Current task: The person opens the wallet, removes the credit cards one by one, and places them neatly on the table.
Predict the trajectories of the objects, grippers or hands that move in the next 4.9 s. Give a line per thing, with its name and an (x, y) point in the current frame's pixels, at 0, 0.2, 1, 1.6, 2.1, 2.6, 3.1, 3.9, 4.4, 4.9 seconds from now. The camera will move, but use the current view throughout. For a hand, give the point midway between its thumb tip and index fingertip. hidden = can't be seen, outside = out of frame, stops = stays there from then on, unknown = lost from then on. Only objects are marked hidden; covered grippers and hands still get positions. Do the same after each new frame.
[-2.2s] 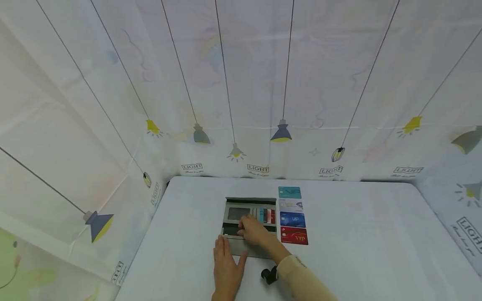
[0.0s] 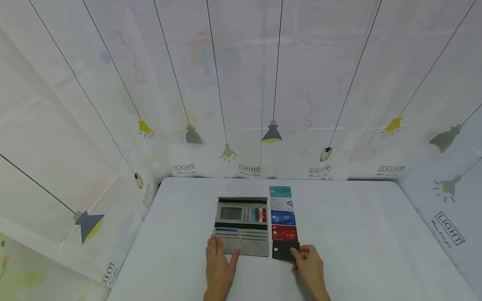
right hand: (301, 247) (302, 248) (301, 247) (297, 239) (270, 227) (251, 226) (245, 228) stops

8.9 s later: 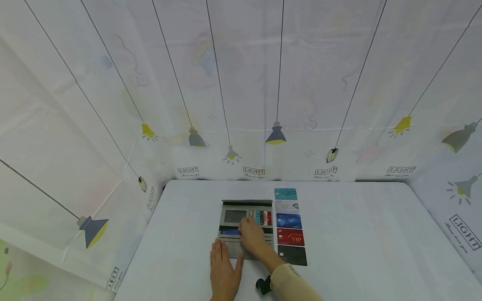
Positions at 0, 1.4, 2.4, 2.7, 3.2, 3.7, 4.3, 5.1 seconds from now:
blue VIP card: (231, 232) (235, 225) (239, 221) (248, 211) (278, 197) (301, 194) (310, 196) (308, 194)
right hand: (247, 229) (248, 220) (254, 219) (262, 210) (290, 198) (316, 194) (324, 196) (321, 197)

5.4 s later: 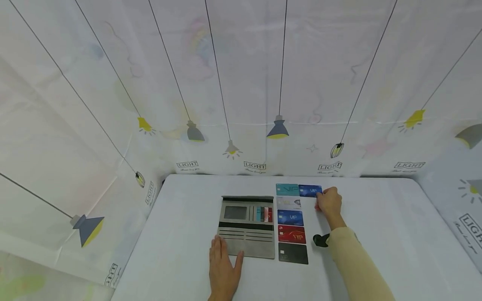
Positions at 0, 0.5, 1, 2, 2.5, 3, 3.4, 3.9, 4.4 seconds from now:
right hand: (325, 193) (324, 193) (316, 193) (271, 203) (266, 206) stops

